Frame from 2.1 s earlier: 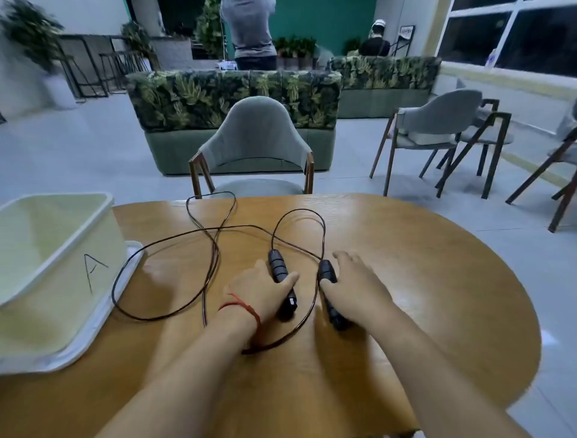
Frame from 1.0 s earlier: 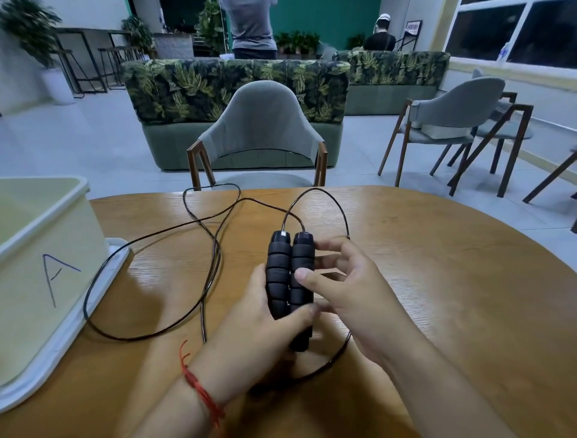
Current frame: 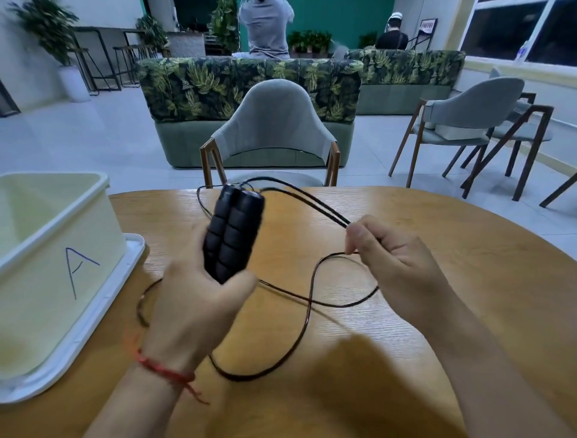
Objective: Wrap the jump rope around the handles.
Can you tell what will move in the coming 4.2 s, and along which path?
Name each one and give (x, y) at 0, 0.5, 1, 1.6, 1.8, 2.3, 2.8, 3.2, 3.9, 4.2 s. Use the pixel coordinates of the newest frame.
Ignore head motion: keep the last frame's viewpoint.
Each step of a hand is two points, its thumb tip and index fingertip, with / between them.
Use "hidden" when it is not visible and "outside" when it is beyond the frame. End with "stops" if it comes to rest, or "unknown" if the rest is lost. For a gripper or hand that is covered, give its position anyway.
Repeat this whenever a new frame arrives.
black jump rope: (229, 246) (233, 255) (202, 246) (261, 269) (294, 296) (327, 331) (268, 278) (258, 270) (253, 272) (294, 308)
left hand: (251, 280)/(238, 256) (263, 251)/(265, 251) (223, 230)/(229, 238) (285, 261)/(256, 216) (331, 306)/(308, 250) (303, 328)/(332, 286) (245, 279)/(274, 265) (231, 266)/(267, 264) (233, 244)/(233, 267) (274, 273)/(282, 308)
right hand: (351, 225)/(350, 256) (288, 269)/(306, 294) (286, 284)/(316, 311) (315, 247)/(330, 264) (306, 254)/(321, 267) (333, 272)/(340, 271) (279, 270)/(265, 270) (274, 286)/(271, 305) (291, 292)/(308, 318) (292, 270)/(300, 285)

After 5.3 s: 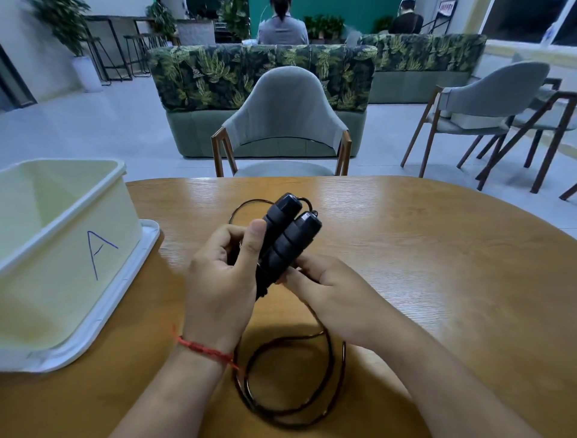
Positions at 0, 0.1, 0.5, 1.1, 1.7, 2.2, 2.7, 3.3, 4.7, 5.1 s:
black jump rope: (275, 248) (267, 242) (282, 271) (313, 306) (267, 243) (310, 311) (264, 240) (292, 294) (279, 261) (292, 258)
left hand: (258, 222)/(262, 242) (266, 226)/(250, 237) (274, 239)/(275, 252) (301, 281)/(303, 268) (269, 238)/(259, 219) (312, 285)/(309, 280) (239, 215)/(263, 225) (293, 261)/(296, 267) (241, 213)/(272, 248) (284, 268)/(296, 236)
right hand: (285, 266)/(273, 276) (286, 270)/(272, 283) (295, 264)/(298, 279) (308, 273)/(318, 274) (289, 274)/(287, 296) (304, 275)/(330, 271) (297, 270)/(284, 280) (294, 298)/(313, 293) (269, 275)/(250, 250) (304, 255)/(298, 274)

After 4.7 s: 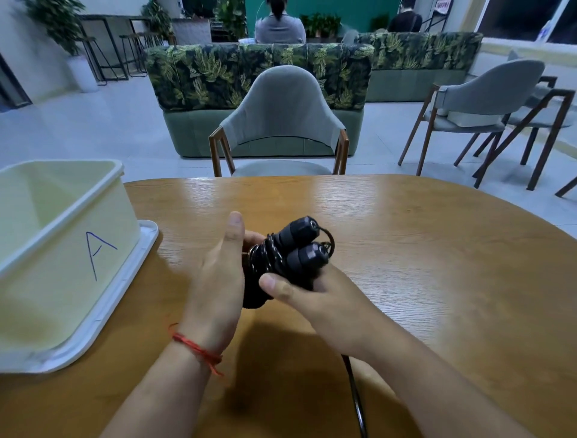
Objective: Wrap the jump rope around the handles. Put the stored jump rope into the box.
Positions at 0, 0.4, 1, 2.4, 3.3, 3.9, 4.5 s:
black jump rope: (278, 260) (291, 256) (308, 246) (291, 238) (321, 245) (256, 223) outside
left hand: (239, 212)/(271, 247) (283, 267)/(295, 235) (305, 291)/(306, 218) (279, 235)/(284, 237) (295, 247)/(278, 251) (240, 228)/(246, 219) outside
right hand: (268, 274)/(249, 249) (303, 254)/(297, 273) (306, 227)/(302, 262) (307, 236)/(286, 255) (322, 232)/(306, 233) (261, 217)/(253, 217) outside

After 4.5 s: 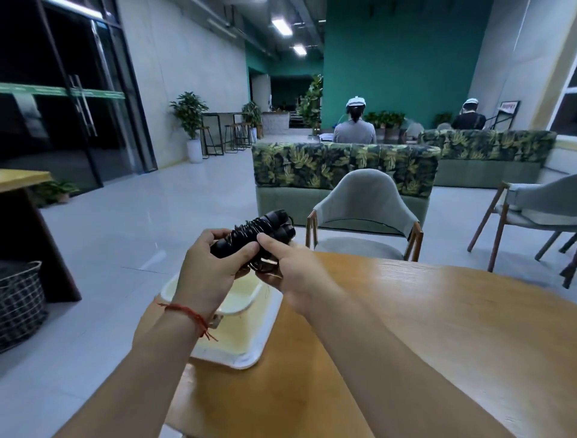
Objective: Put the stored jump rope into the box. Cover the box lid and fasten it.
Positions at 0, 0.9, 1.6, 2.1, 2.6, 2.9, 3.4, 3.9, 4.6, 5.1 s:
black jump rope: (252, 239) (232, 299) (246, 285) (357, 278) (392, 309) (392, 309) (392, 309) (392, 309) hidden hidden
cream plastic box marked A: (225, 312) (235, 294) (268, 276) (366, 275) (382, 309) (386, 314) (394, 326) stops
white plastic box lid: (245, 339) (245, 339) (245, 339) (234, 313) (232, 314) (263, 279) (397, 257) (392, 238) (374, 283) (375, 285)
left hand: (254, 248)/(236, 239) (186, 273)/(194, 259) (222, 248)/(234, 233) (281, 324)/(265, 315) (245, 345)/(250, 340) (233, 317)/(238, 307) (352, 251)/(359, 215) (331, 236)/(333, 225) (323, 277)/(322, 294) (304, 255)/(311, 263)
right hand: (258, 240)/(257, 242) (233, 286)/(241, 295) (308, 278)/(306, 278) (404, 295)/(406, 290) (439, 313)/(436, 321) (477, 305)/(497, 294) (507, 279)/(488, 258) (482, 243)/(495, 222) (404, 267)/(404, 253) (370, 284)/(371, 265)

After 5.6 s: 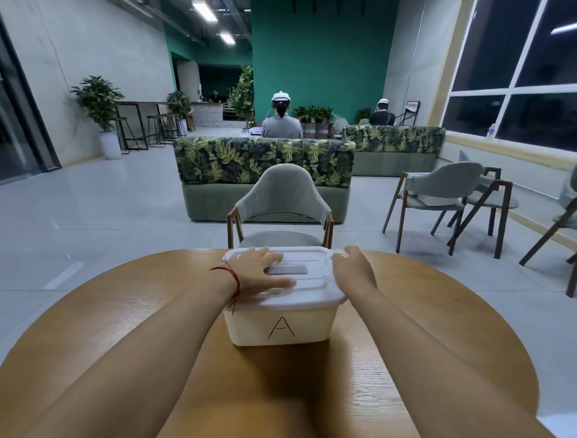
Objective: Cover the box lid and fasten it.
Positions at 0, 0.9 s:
cream plastic box marked A: (281, 316) (278, 332)
left hand: (295, 278)/(283, 253) (296, 273)/(259, 272)
right hand: (339, 259)/(338, 255) (319, 278)/(320, 284)

